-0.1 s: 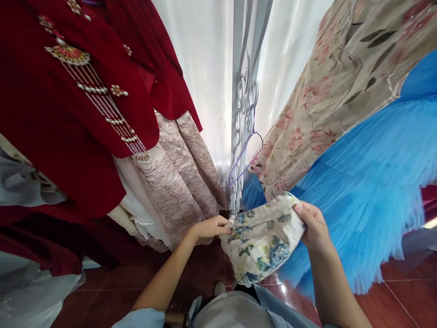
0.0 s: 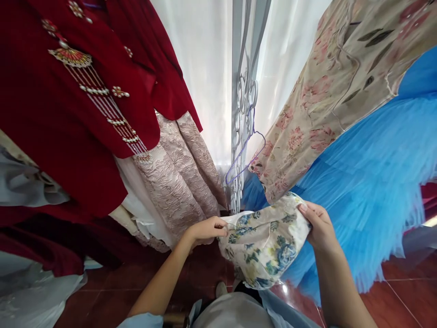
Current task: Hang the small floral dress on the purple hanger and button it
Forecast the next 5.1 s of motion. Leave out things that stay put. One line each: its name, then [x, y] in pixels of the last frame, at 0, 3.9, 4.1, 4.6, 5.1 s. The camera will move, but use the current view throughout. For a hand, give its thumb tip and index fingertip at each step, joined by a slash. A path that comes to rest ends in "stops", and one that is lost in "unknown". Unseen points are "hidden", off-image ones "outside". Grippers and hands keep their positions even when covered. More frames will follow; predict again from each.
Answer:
small white dress with blue flowers: [264, 242] [245, 207] [247, 202] [240, 187] [235, 189]
purple wire hanger: [245, 159] [246, 149] [246, 144] [245, 134] [245, 134]
right hand: [297, 206]/[287, 211] [299, 152]/[293, 155] [296, 155]/[292, 156] [240, 191]/[243, 191] [239, 188]/[239, 196]

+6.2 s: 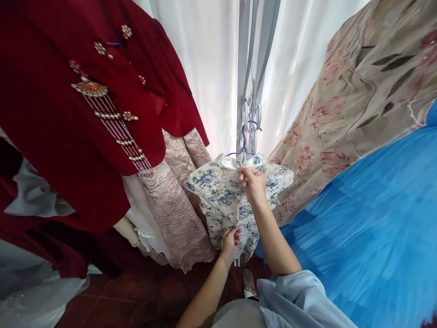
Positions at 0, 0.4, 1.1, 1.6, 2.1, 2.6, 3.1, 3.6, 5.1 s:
small white dress with blue flowers: [234, 204] [242, 199] [248, 200] [245, 204] [241, 210] [253, 241] [249, 286] [242, 240] [257, 203]
right hand: [242, 165]/[240, 172] [247, 166]/[245, 172] [249, 178]/[251, 184] [244, 223]/[246, 230] [236, 241]/[237, 240] [238, 248]/[240, 240] [263, 255]/[261, 260] [272, 228]/[269, 231] [306, 157]/[293, 160]

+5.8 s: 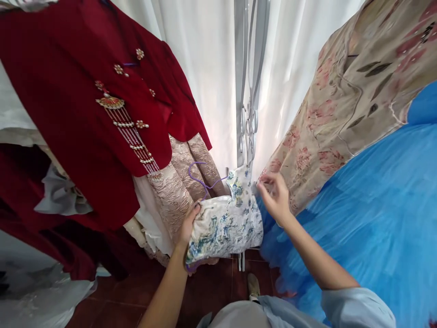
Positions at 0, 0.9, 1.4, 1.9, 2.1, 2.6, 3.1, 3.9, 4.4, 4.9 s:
small white dress with blue flowers: [227, 223] [244, 233] [241, 214] [234, 213] [231, 215] [237, 213] [236, 206] [242, 207] [246, 206] [233, 221]
purple wire hanger: [209, 190] [259, 169] [243, 168] stops
left hand: [204, 205]/[207, 202] [214, 197]/[212, 189] [219, 234]/[217, 232] [212, 237]/[213, 240] [208, 237]/[207, 233] [236, 237]/[235, 242] [238, 247]/[234, 255] [254, 165]/[251, 173] [245, 154]/[239, 158] [206, 186]/[211, 195]
right hand: [256, 188]/[257, 181] [294, 180]/[287, 172] [281, 184]/[285, 179] [232, 226]/[233, 231] [232, 229]/[234, 237] [237, 237]/[240, 239] [250, 161]/[253, 165] [250, 172]/[253, 177] unknown

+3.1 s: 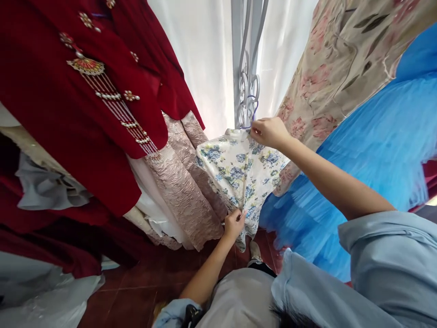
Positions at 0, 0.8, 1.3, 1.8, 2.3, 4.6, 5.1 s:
small white dress with blue flowers: [240, 178] [249, 176] [252, 175] [239, 192] [249, 249] [243, 176] [253, 172]
purple wire hanger: [251, 125] [251, 125] [251, 125] [251, 125] [251, 125] [249, 139] [251, 133]
left hand: [244, 214]/[241, 221] [257, 134]/[254, 142] [247, 124]/[240, 129] [212, 160]/[215, 171] [254, 223]/[258, 230] [214, 159]/[209, 158] [230, 159]/[239, 170]
right hand: [253, 131]/[255, 135] [254, 141]/[256, 146] unknown

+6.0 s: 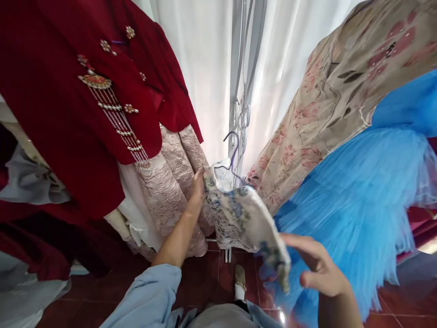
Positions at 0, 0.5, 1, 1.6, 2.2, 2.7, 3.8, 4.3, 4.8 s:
small white dress with blue flowers: [240, 219] [181, 302] [215, 221] [221, 204] [223, 204] [228, 207] [235, 189] [232, 189] [225, 206]
purple wire hanger: [231, 173] [206, 221] [214, 163] [231, 165] [234, 151] stops
right hand: [296, 257]/[280, 232] [224, 219]/[217, 211] [245, 159]/[245, 156] [264, 180]/[269, 172] [223, 230]/[225, 240] [233, 166]/[231, 172] [237, 160]/[242, 170] [228, 216]/[230, 222] [217, 233]/[221, 220]

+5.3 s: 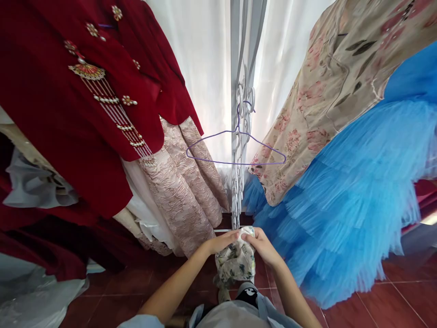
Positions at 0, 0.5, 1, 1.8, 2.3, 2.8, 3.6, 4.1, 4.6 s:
small white dress with blue flowers: [236, 258] [259, 259] [259, 221] [249, 173] [238, 178] [242, 180] [252, 177] [245, 177] [236, 177]
purple wire hanger: [236, 148] [236, 148] [236, 148] [236, 148] [236, 148] [236, 148] [247, 140] [237, 141] [225, 142]
left hand: [242, 238]/[248, 244] [227, 244]/[221, 251] [211, 203]/[210, 205] [210, 156]/[206, 163] [210, 166]/[206, 168] [204, 163]/[204, 166] [216, 153]/[216, 158] unknown
right hand: [241, 238]/[244, 244] [283, 231]/[286, 236] [298, 203]/[299, 205] [285, 135]/[287, 136] unknown

